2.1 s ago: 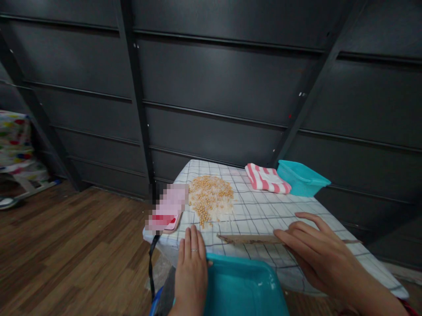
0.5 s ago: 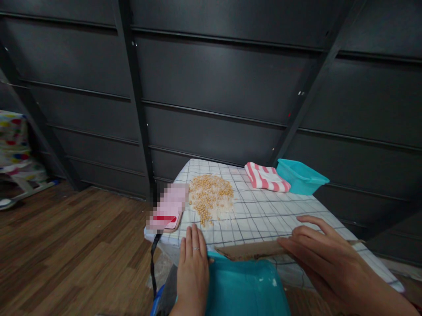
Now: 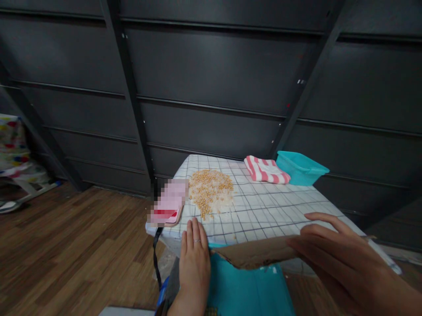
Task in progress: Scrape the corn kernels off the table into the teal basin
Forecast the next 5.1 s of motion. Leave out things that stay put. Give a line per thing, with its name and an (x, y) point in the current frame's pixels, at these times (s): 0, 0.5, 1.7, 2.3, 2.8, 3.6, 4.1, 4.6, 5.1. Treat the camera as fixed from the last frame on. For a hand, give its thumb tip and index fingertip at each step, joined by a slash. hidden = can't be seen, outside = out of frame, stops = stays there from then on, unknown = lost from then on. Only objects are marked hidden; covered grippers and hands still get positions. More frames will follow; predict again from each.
brown cardboard strip: (278, 250) (285, 236) (292, 244) (284, 239) (277, 218) (264, 221) (268, 236) (269, 223) (264, 202)
right hand: (317, 251)/(289, 251) (314, 241)/(287, 236) (326, 251)/(296, 244) (314, 244)/(289, 239) (297, 222)/(277, 217) (286, 224)/(264, 221) (300, 237)/(278, 242) (295, 228)/(273, 225) (280, 203)/(265, 200)

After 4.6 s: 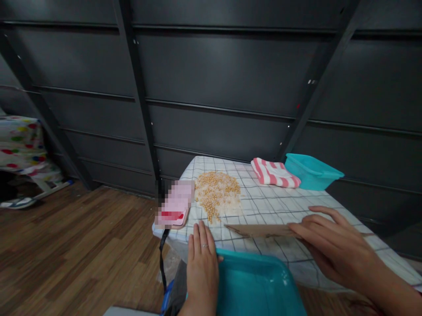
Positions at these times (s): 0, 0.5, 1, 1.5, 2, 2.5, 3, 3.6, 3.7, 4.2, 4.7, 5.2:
brown cardboard strip: (285, 231) (278, 207) (275, 183) (286, 182) (285, 189) (289, 192) (301, 198) (313, 214) (315, 216) (320, 220) (312, 214) (311, 216)
left hand: (209, 249)/(209, 226) (212, 250)/(208, 226) (216, 247)/(210, 227) (221, 247)/(212, 228) (217, 247)/(211, 228) (213, 249)/(212, 227) (215, 249)/(212, 227) stops
right hand: (314, 237)/(290, 233) (295, 209)/(278, 205) (283, 182)/(269, 176) (293, 182)/(280, 174) (293, 187)/(280, 182) (298, 190)/(283, 184) (310, 197)/(293, 190) (328, 215)/(310, 208) (334, 217)/(314, 211) (339, 221)/(318, 215) (327, 213)/(307, 207) (329, 218)/(309, 212)

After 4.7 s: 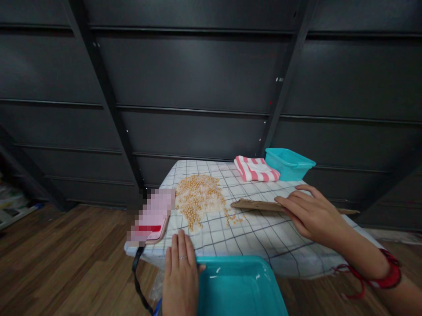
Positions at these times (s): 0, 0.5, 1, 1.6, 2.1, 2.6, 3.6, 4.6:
brown cardboard strip: (278, 208) (277, 211) (281, 213) (279, 223) (272, 216) (267, 221) (289, 233) (294, 246)
right hand: (291, 206)/(274, 202) (292, 211)/(275, 207) (298, 215)/(281, 210) (301, 224)/(280, 221) (290, 216)/(270, 213) (286, 219)/(265, 217) (319, 237)/(289, 230) (329, 257)/(299, 247)

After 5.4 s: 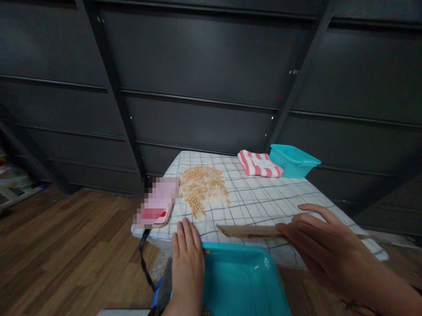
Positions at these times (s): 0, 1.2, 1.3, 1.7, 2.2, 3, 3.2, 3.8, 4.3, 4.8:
brown cardboard strip: (276, 232) hidden hidden (296, 238) (292, 237) (307, 234) (308, 232) (292, 224) (282, 222) (295, 238)

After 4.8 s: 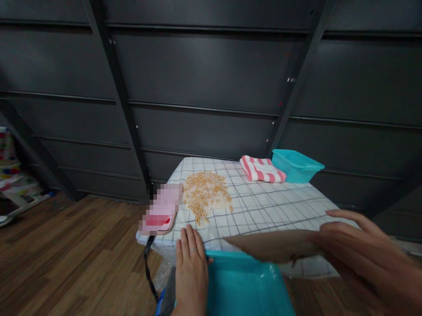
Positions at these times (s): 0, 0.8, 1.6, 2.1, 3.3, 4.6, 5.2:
brown cardboard strip: (297, 244) (287, 220) (282, 214) (290, 225) (294, 249) (292, 233) (297, 262)
right hand: (332, 248)/(306, 243) (305, 217)/(285, 214) (301, 213)/(282, 210) (310, 224)/(288, 221) (331, 249)/(301, 247) (313, 233)/(288, 231) (337, 268)/(305, 267)

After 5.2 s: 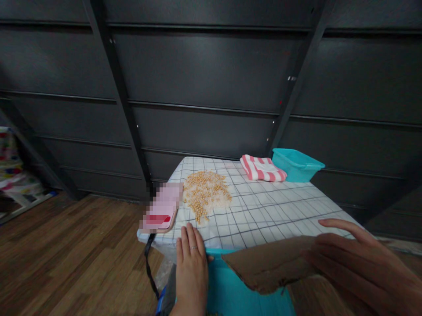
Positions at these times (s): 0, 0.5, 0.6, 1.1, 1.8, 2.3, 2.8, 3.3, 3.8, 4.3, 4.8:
brown cardboard strip: (297, 260) (279, 218) (273, 211) (265, 196) (228, 202) (230, 206) (238, 209) (230, 207) (241, 201) (242, 205) (231, 205)
right hand: (337, 265)/(304, 264) (294, 222)/(276, 218) (284, 213)/(268, 209) (276, 195)/(263, 192) (238, 203)/(223, 200) (245, 208)/(227, 205) (254, 207)/(236, 205) (247, 204)/(228, 204) (259, 196)/(245, 199) (263, 201)/(246, 205) (250, 200)/(235, 203)

